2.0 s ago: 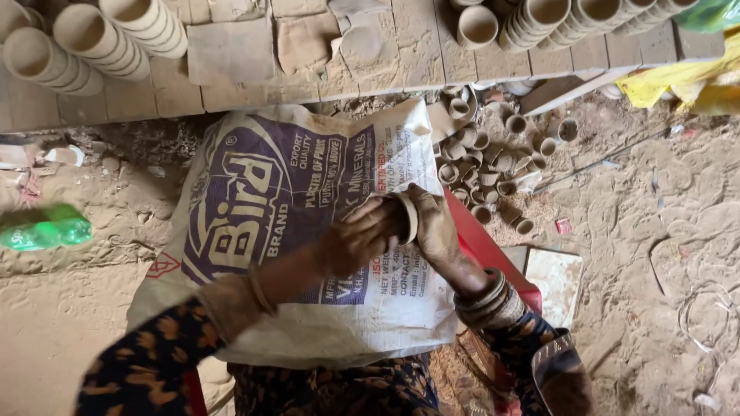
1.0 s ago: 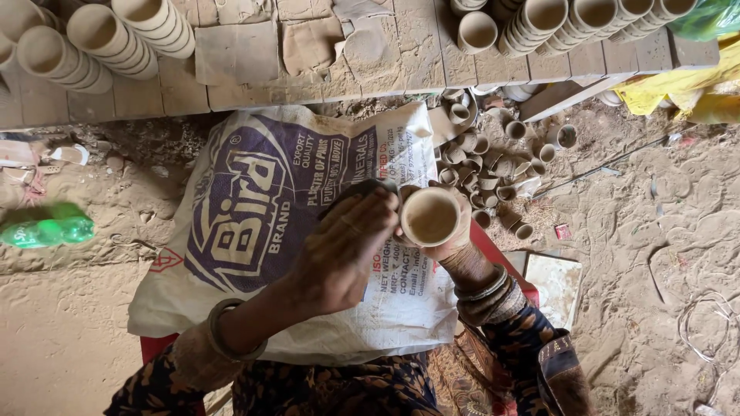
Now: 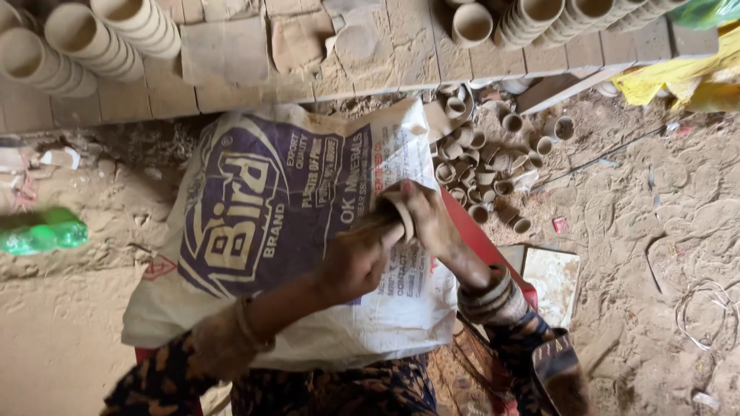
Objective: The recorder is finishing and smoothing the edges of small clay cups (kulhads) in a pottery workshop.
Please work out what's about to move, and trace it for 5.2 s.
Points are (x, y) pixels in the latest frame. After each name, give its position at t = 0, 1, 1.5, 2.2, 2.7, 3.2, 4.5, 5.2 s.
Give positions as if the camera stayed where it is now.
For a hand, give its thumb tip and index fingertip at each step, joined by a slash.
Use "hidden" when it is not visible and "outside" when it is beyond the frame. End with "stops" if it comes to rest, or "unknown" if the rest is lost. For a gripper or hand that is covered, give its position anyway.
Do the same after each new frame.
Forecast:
small clay cup: (405, 214) (410, 208) (397, 208) (422, 222) (422, 222) (422, 230) (422, 216) (430, 170)
piece of sandpaper: (379, 222) (384, 220) (364, 216) (400, 241) (403, 240) (403, 247) (323, 194) (277, 192)
left hand: (395, 240)/(403, 225) (399, 232)/(404, 223) (385, 226)/(392, 219) (410, 240)/(414, 224) (417, 246)/(418, 225) (407, 240)/(416, 225) (328, 212)/(333, 195) (286, 205)/(297, 191)
right hand: (406, 194)/(393, 185) (415, 199)/(397, 198) (407, 192)/(396, 182) (408, 212)/(413, 195) (409, 212)/(413, 191) (409, 221)/(410, 198) (441, 180)/(408, 191) (412, 187)/(414, 174)

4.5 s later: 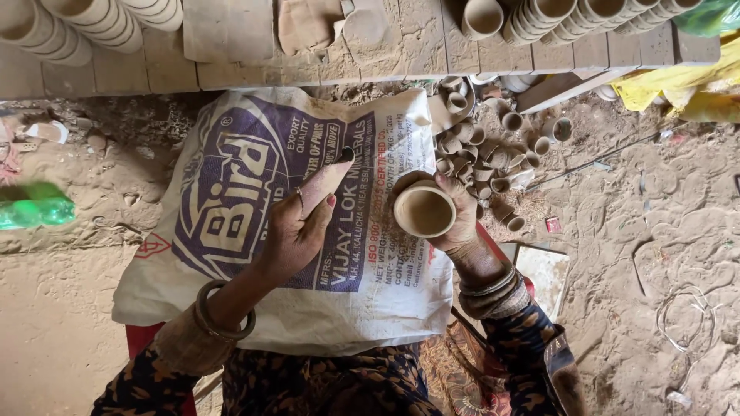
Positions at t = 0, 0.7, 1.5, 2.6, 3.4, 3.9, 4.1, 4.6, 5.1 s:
small clay cup: (424, 209) (438, 162) (393, 203) (402, 231) (411, 220) (404, 215) (406, 218) (396, 223) (383, 229)
piece of sandpaper: (326, 183) (277, 179) (354, 188) (413, 220) (398, 201) (392, 199) (398, 201) (406, 271) (376, 220)
left hand: (330, 201)/(336, 184) (286, 193)/(297, 179) (352, 215)/(358, 182) (396, 240)/(437, 203) (411, 213)/(424, 185) (410, 231)/(424, 210) (412, 232)/(423, 204) (411, 290)/(426, 215) (389, 202)/(386, 174)
right hand: (445, 173)/(410, 183) (417, 178)/(422, 165) (419, 190)/(395, 181) (428, 191)/(404, 188) (414, 198)/(400, 187) (425, 179)/(391, 188) (421, 180)/(392, 181) (388, 203)/(340, 204) (391, 212)/(381, 207)

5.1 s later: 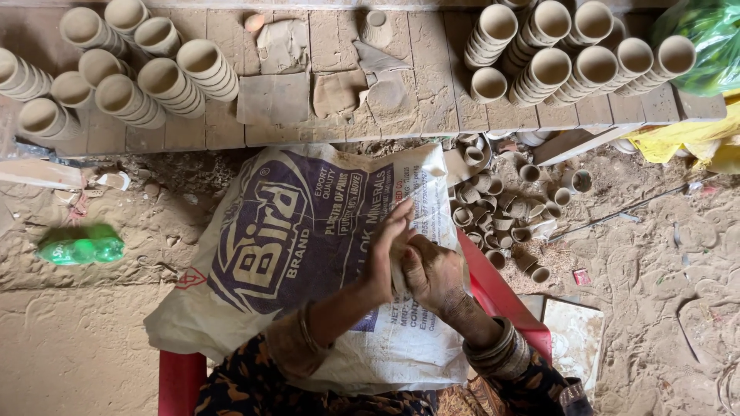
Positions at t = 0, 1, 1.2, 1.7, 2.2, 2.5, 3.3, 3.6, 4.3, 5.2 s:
small clay cup: (407, 266) (423, 262) (418, 262) (404, 264) (397, 281) (450, 238) (465, 252) (459, 252) (441, 250) (434, 262)
piece of sandpaper: (399, 257) (407, 237) (410, 269) (403, 259) (397, 251) (375, 227) (408, 233) (416, 245) (397, 240) (391, 251)
left hand: (411, 240)/(408, 215) (424, 232)/(425, 202) (447, 323)/(470, 294) (404, 235)/(409, 226) (398, 224)/(419, 212) (355, 211)/(370, 210) (431, 277)/(441, 270) (435, 293)/(451, 270) (424, 278)/(444, 253) (419, 280)/(428, 268)
right hand: (413, 250)/(406, 245) (413, 241)/(405, 230) (410, 249)/(405, 240) (409, 258)/(400, 240) (396, 275)/(395, 251) (490, 219)/(447, 213) (484, 223)/(445, 220) (473, 224)/(439, 223) (442, 238)/(434, 227) (431, 245)/(432, 232)

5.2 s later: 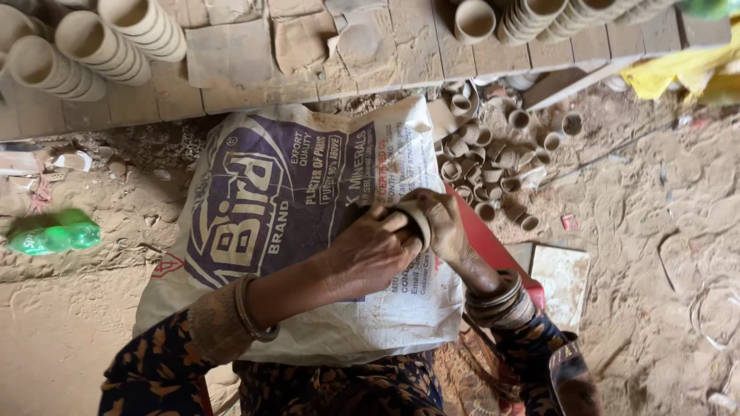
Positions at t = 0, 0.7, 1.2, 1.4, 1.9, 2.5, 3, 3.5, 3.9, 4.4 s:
small clay cup: (414, 224) (429, 211) (404, 227) (414, 213) (412, 221) (406, 219) (409, 205) (404, 212) (407, 221) (409, 216)
piece of sandpaper: (368, 217) (399, 210) (382, 224) (386, 202) (396, 213) (392, 214) (397, 196) (394, 201) (390, 214) (393, 207)
left hand: (399, 245)/(408, 231) (412, 248)/(432, 221) (398, 251)/(408, 239) (410, 246)/(423, 225) (408, 245)/(419, 227) (398, 241)/(416, 235) (405, 225)/(422, 207) (403, 238)/(414, 224) (398, 245)/(410, 233) (402, 240)/(415, 224)
right hand: (410, 207)/(410, 192) (447, 189)/(418, 191) (398, 223)/(397, 201) (423, 193)/(407, 187) (412, 207)/(403, 190) (417, 199)/(399, 193) (430, 189)/(411, 182) (412, 200)/(405, 192) (412, 201)/(401, 193) (429, 193)/(409, 188)

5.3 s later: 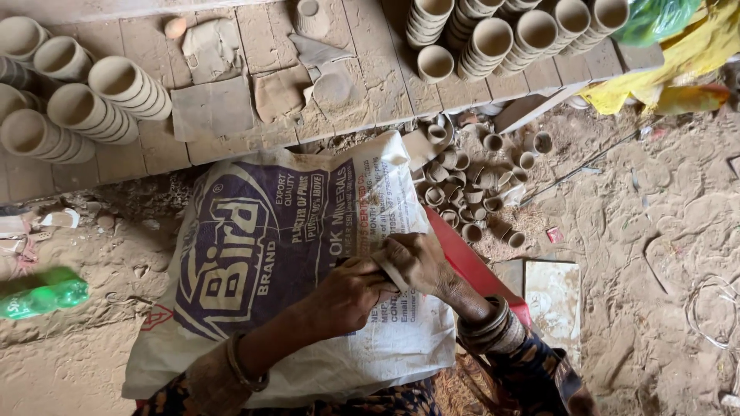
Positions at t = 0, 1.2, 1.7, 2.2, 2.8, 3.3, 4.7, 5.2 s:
small clay cup: (394, 267) (393, 266) (398, 264) (409, 245) (430, 244) (430, 247) (409, 239) (411, 244)
piece of sandpaper: (372, 268) (373, 267) (379, 265) (389, 244) (368, 232) (368, 257) (341, 250) (391, 238)
left hand: (388, 292)/(394, 291) (379, 281)/(400, 281) (381, 279)/(396, 275) (396, 264)/(404, 255) (380, 262)/(394, 250) (398, 293)/(407, 281) (340, 270)/(359, 233) (418, 295)/(437, 251)
right hand: (395, 233)/(386, 223) (387, 249)/(384, 242) (389, 251)/(389, 238) (407, 232)/(408, 218) (419, 253)/(422, 218) (440, 211)/(405, 231) (438, 209)/(391, 218) (419, 218)/(385, 213)

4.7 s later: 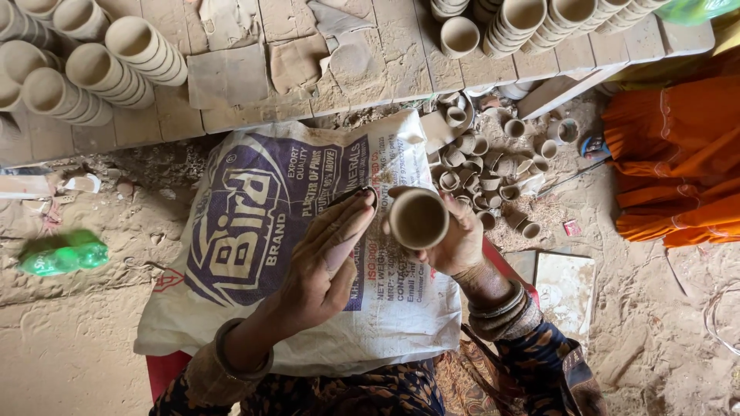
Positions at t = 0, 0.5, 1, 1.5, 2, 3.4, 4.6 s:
small clay cup: (419, 220) (420, 226) (421, 231) (422, 236) hidden (380, 243) (431, 227)
piece of sandpaper: (349, 225) (400, 217) (416, 222) (415, 187) (425, 236) (381, 225) (295, 214)
left hand: (347, 247)/(369, 208) (425, 276)/(447, 233) (423, 278)/(443, 242) (417, 234)/(435, 202) (399, 261)/(423, 223) (407, 252)/(389, 203) (265, 194)/(288, 172)
right hand: (451, 190)/(401, 198) (430, 200)/(394, 193) (407, 217)/(376, 216) (440, 199)/(407, 200) (439, 216)/(416, 206) (380, 238)/(377, 220) (455, 227)/(435, 199)

